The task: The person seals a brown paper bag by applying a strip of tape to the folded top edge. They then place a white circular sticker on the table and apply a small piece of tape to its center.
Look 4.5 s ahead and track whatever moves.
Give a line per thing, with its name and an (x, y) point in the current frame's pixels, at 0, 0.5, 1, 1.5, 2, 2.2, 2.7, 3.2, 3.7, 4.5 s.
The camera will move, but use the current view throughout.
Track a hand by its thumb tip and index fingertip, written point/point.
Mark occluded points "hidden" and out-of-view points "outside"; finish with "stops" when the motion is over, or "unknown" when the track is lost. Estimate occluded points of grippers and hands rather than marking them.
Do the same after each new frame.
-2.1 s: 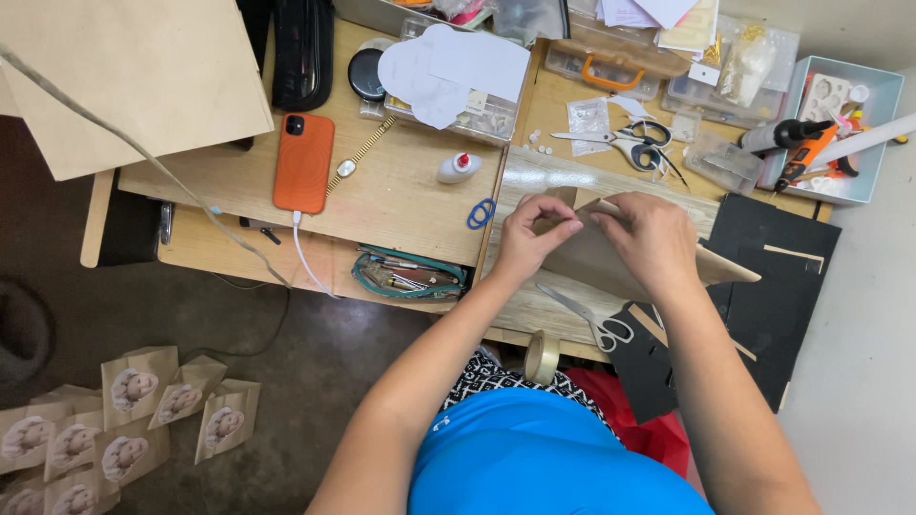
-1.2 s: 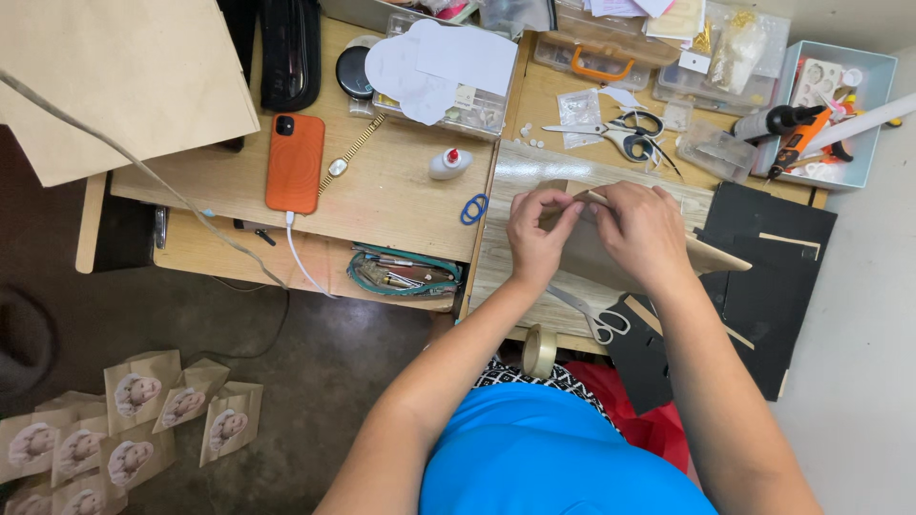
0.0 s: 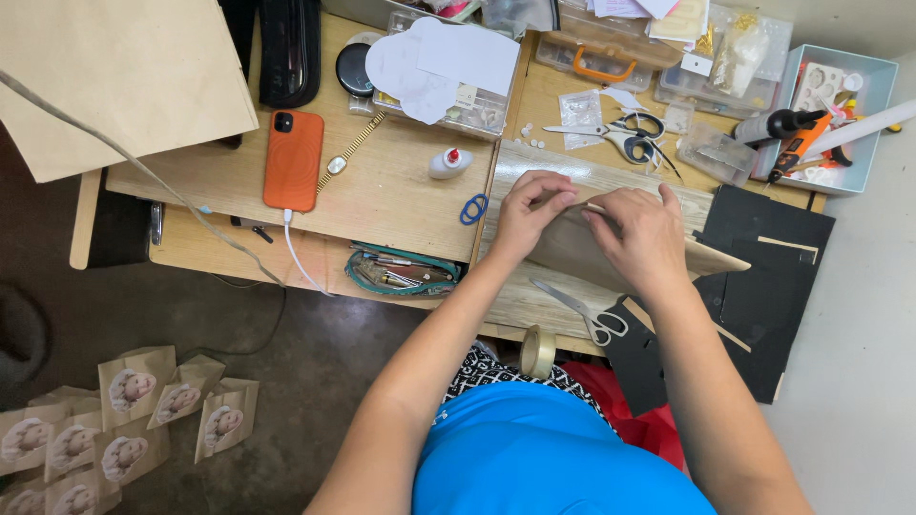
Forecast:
left hand: (575, 197)/(574, 188) (590, 200)/(598, 148) (579, 216)/(588, 193) (558, 208)/(539, 191) (580, 216)/(580, 201) (582, 214)/(586, 207) (582, 218)/(576, 215) (583, 224)/(572, 221) (578, 223)/(573, 217) (559, 328)/(551, 308)
right hand: (592, 216)/(591, 208) (589, 219)/(599, 204) (592, 216)/(600, 203) (593, 217)/(599, 204) (593, 215)/(599, 204) (595, 215)/(602, 206) (751, 277)/(794, 264) (691, 264)/(704, 259) (701, 268)/(706, 269) (576, 347)/(567, 326)

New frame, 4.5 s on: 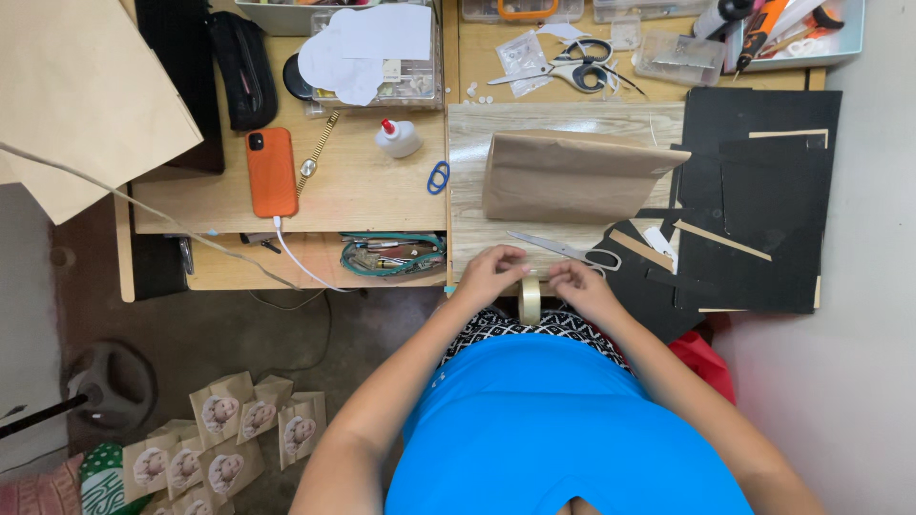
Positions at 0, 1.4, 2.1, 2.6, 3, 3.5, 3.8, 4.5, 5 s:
brown paper bag: (572, 176) (572, 176) (572, 176) (572, 176) (572, 176) (572, 176) (572, 176) (580, 109) (588, 97)
roll of clear tape: (530, 300) (407, 186) (372, 43) (444, 208) (531, 274) (558, 278) (562, 252) (575, 183) (560, 216)
white scalloped paper sticker: (341, 61) (341, 61) (281, 17) (360, 151) (493, 249) (505, 260) (490, 250) (495, 239) (498, 242)
left hand: (532, 272)/(525, 255) (323, 87)/(312, 67) (256, 31)/(252, 12) (332, 196)/(325, 191) (488, 282)/(483, 282) (489, 280)/(489, 274) (474, 270)/(479, 247) (503, 193)/(508, 167) (497, 245)/(492, 233)
right hand: (560, 290)/(549, 271) (386, 208)/(383, 210) (341, 78)/(356, 85) (430, 242)/(429, 236) (520, 294)/(513, 283) (542, 297)/(542, 291) (547, 271)/(552, 268) (554, 207)/(569, 201) (536, 249)/(543, 235)

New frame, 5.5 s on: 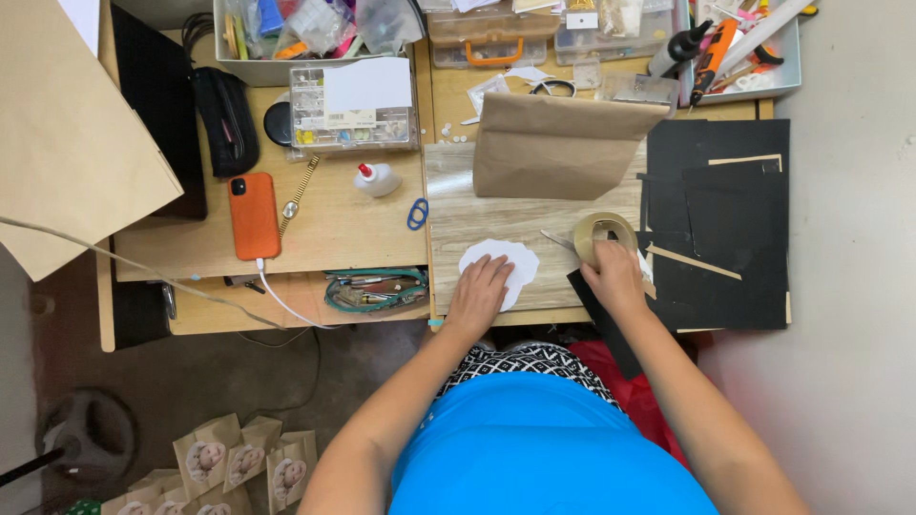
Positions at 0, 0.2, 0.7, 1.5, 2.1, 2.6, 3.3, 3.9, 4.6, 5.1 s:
roll of clear tape: (605, 240) (589, 263) (530, 319) (506, 352) (506, 337) stops
silver scissors: (581, 252) (594, 260) (594, 260) (594, 260) (594, 260) (594, 260) (596, 257) (577, 307) (564, 306) (583, 261)
left hand: (504, 290)/(512, 265) (514, 273)/(520, 250) (524, 289)/(520, 285) (508, 289)/(505, 287) (507, 261)/(505, 260) (509, 260)/(505, 260) (508, 260)/(510, 252) (507, 259)/(510, 256) (473, 237)/(476, 232) (474, 257)/(475, 250)
right hand: (586, 261)/(596, 260) (563, 287)/(580, 283) (524, 342)/(520, 327) (502, 335)/(500, 341) (494, 352)/(501, 353) (502, 345)/(510, 356) (620, 282)/(623, 266) (613, 327)/(607, 312) (591, 317)/(585, 305) (598, 290)/(606, 280)

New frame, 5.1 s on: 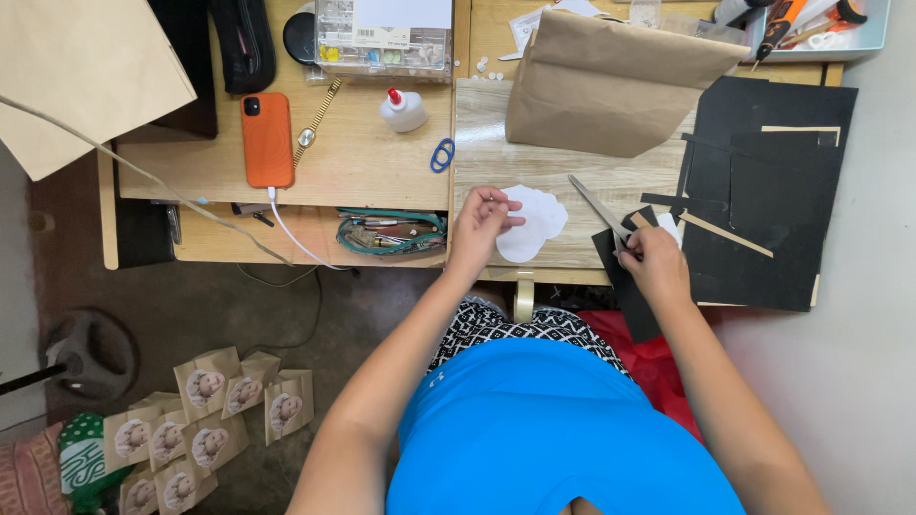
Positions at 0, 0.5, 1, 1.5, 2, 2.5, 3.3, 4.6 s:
small piece of clear tape: (511, 219) (532, 233) (545, 242) (550, 248) (549, 234) (554, 242) (535, 243) (524, 230)
left hand: (502, 207)/(504, 199) (515, 233)/(517, 218) (483, 232)/(494, 203) (551, 253)/(549, 236) (540, 233)/(537, 230) (542, 231)/(541, 234) (526, 237)/(526, 238) (514, 229)/(508, 228)
right hand: (623, 255)/(633, 246) (544, 239)/(548, 217) (552, 241)/(554, 231) (552, 248)/(557, 237) (585, 252)/(569, 221) (576, 246)/(559, 226) (541, 239)/(542, 238) (536, 235)/(538, 232)

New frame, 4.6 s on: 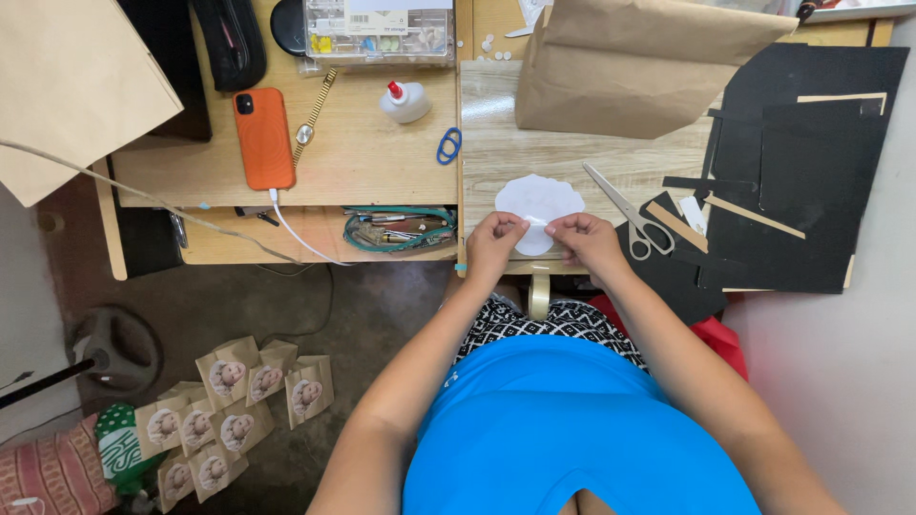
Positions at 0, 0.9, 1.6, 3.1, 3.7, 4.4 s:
small piece of clear tape: (537, 225) (534, 224) (541, 226) (532, 214) (534, 220) (544, 207)
left hand: (526, 224)/(520, 223) (525, 225)/(523, 224) (523, 209)/(529, 218) (516, 205)/(512, 203) (519, 224)/(521, 211) (521, 242)/(521, 211)
right hand: (549, 230)/(552, 226) (561, 249)/(569, 235) (554, 223)/(557, 222) (551, 222)/(562, 231) (550, 222)/(560, 231) (564, 270)/(565, 263)

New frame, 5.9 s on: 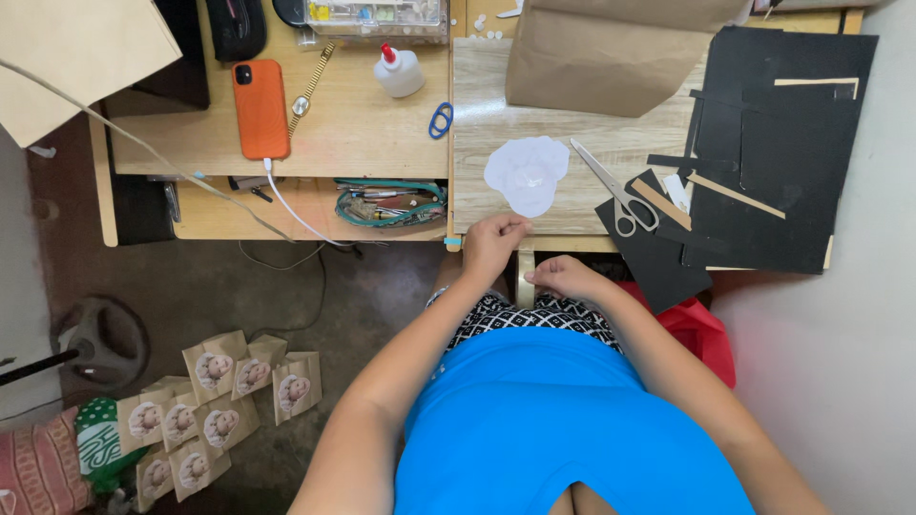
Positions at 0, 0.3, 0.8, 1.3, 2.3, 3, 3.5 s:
silver scissors: (618, 193) (618, 193) (618, 193) (618, 192) (593, 243) (595, 205) (615, 192)
small piece of clear tape: hidden hidden hidden hidden hidden (498, 172) (502, 201)
left hand: (528, 230)/(528, 224) (534, 213)/(534, 206) (535, 200)/(535, 195) (538, 196)/(537, 193) (530, 201)/(535, 192) (491, 162)/(494, 148) (494, 200)/(500, 181)
right hand: (532, 278)/(535, 288) (529, 259)/(534, 274) (527, 279)/(534, 289) (630, 221)/(634, 211) (626, 263)/(619, 252) (623, 232)/(618, 219) (624, 227)/(632, 218)

